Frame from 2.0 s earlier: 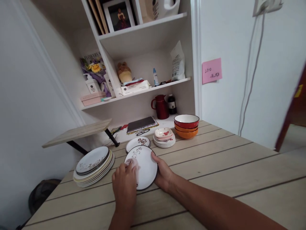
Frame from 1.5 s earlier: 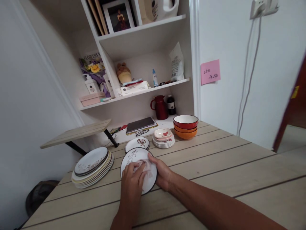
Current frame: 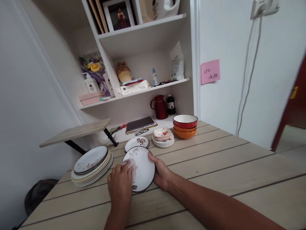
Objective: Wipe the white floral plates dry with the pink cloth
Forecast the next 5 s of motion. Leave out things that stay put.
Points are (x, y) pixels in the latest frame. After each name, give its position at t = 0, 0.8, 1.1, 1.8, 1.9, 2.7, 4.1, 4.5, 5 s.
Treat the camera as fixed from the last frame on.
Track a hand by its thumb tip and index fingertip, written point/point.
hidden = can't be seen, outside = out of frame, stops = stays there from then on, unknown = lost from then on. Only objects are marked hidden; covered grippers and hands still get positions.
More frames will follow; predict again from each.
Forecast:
white floral plate with dark rim: (139, 169) (136, 181) (140, 167) (136, 178) (138, 172) (132, 188) (141, 165) (135, 178) (139, 166)
pink cloth: (131, 167) (130, 166) (133, 171) (128, 167) (128, 171) (134, 166) (137, 173) (140, 170) (133, 171)
left hand: (130, 168)/(129, 164) (130, 166)/(126, 161) (132, 170)/(131, 169) (127, 166)/(124, 164) (126, 168)/(124, 168) (134, 165)/(131, 162) (136, 172)/(135, 171) (140, 167)/(138, 164) (132, 168)/(130, 168)
right hand: (148, 153)/(138, 157) (143, 157)/(134, 165) (149, 152)/(139, 155) (144, 157)/(135, 163) (147, 155)/(137, 159) (141, 160)/(132, 168) (150, 152)/(140, 155) (144, 156)/(135, 164) (149, 153)/(139, 155)

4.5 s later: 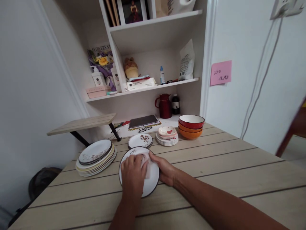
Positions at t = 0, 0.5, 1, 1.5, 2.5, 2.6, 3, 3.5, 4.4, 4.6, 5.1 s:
white floral plate with dark rim: (139, 172) (143, 161) (139, 175) (145, 159) (146, 159) (145, 159) (137, 179) (145, 160) (143, 166) (143, 164) (139, 176)
pink cloth: (144, 165) (136, 165) (139, 160) (143, 167) (144, 168) (148, 169) (138, 160) (138, 165) (134, 161) (150, 168) (137, 160)
left hand: (144, 162)/(142, 159) (136, 162)/(133, 162) (140, 159)/(136, 157) (142, 166)/(141, 164) (144, 167)/(143, 165) (149, 169)/(148, 166) (139, 159)/(135, 156) (138, 165)/(136, 163) (134, 160)/(130, 160) (149, 166)/(147, 165) (136, 159)/(132, 157)
right hand: (149, 152)/(140, 158) (153, 149)/(144, 150) (147, 153)/(138, 160) (154, 148)/(145, 149) (155, 148)/(145, 149) (155, 147)/(144, 150) (147, 154)/(137, 161) (155, 147)/(145, 149) (153, 149)/(143, 152) (155, 148)/(144, 153) (148, 153)/(138, 160)

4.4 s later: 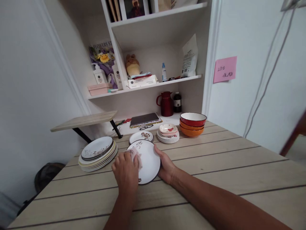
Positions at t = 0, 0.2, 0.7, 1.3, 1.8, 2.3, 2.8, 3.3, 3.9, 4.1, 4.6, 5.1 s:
white floral plate with dark rim: (143, 162) (143, 160) (139, 172) (147, 155) (141, 169) (143, 163) (142, 167) (143, 163) (144, 161) (144, 161) (143, 167) (147, 163)
pink cloth: (135, 157) (150, 164) (136, 157) (149, 165) (132, 156) (149, 164) (131, 157) (153, 165) (137, 160) (155, 165) (141, 158) (136, 163)
left hand: (135, 156)/(131, 157) (149, 162)/(147, 161) (136, 155)/(132, 153) (148, 164)/(147, 163) (131, 155)/(126, 154) (148, 161)/(145, 160) (132, 155)/(127, 155) (151, 163)/(149, 159) (135, 158)/(130, 156) (152, 163)/(149, 159) (142, 156)/(135, 148) (123, 153)/(129, 150)
right hand: (153, 146)/(143, 149) (155, 145)/(144, 150) (148, 150)/(139, 156) (157, 143)/(147, 145) (149, 148)/(140, 155) (153, 145)/(143, 151) (151, 147)/(141, 153) (153, 145)/(142, 151) (154, 144)/(144, 148) (153, 144)/(143, 150) (151, 147)/(141, 153) (157, 146)/(145, 152)

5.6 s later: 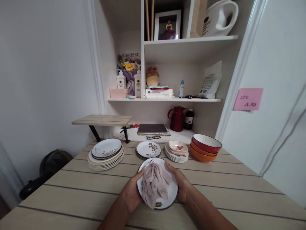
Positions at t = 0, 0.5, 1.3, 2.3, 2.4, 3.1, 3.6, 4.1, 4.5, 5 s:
white floral plate with dark rim: (157, 183) (153, 177) (154, 179) (163, 189) (163, 189) (161, 185) (164, 187) (162, 188) (161, 185) (160, 184)
pink cloth: (155, 183) (155, 183) (153, 180) (159, 183) (158, 181) (160, 170) (159, 169) (155, 203) (170, 173) (167, 166)
left hand: (147, 169)/(156, 170) (145, 169)/(153, 167) (145, 167)/(156, 166) (151, 171)/(162, 170) (151, 170)/(162, 170) (150, 169)/(160, 170) (152, 170)/(163, 171) (149, 169)/(162, 173) (152, 172)/(159, 171) (156, 177)/(158, 172)
right hand: (164, 162)/(155, 170) (165, 166)/(164, 153) (166, 189)/(158, 181) (171, 183)/(163, 181) (167, 179)/(161, 177) (168, 176)/(161, 166) (165, 172)/(159, 167) (164, 206)/(151, 208) (169, 179)/(159, 172) (165, 169)/(158, 162)

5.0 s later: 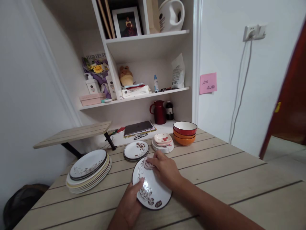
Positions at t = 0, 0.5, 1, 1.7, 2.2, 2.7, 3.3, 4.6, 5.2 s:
pink cloth: (150, 164) (149, 169) (150, 163) (145, 196) (141, 182) (160, 173) (158, 175) (147, 169) (143, 175)
left hand: (146, 178)/(148, 172) (146, 177)/(148, 170) (143, 174)/(146, 169) (134, 171)/(151, 170) (136, 171)/(147, 167) (133, 171)/(146, 167) (136, 172)/(147, 168) stops
right hand: (154, 167)/(147, 161) (151, 166)/(146, 163) (154, 169)/(147, 161) (154, 197)/(143, 203) (146, 182)/(137, 178) (164, 178)/(159, 176) (156, 174)/(155, 171) (150, 171)/(147, 170) (146, 176)/(142, 172)

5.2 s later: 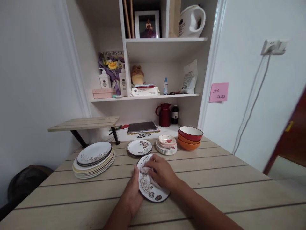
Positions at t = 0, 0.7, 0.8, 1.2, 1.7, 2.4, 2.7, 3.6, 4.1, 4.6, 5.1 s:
pink cloth: (146, 171) (145, 161) (142, 166) (147, 186) (160, 168) (143, 175) (155, 188) (143, 166) (158, 176) (163, 178) (159, 188)
right hand: (149, 172)/(145, 168) (144, 175)/(143, 164) (142, 182)/(140, 169) (157, 197)/(148, 196) (162, 165)/(156, 166) (141, 197)/(145, 186) (160, 195)/(164, 189) (145, 173)/(139, 162) (162, 176)/(151, 180) (161, 164)/(156, 154) (165, 189)/(156, 172)

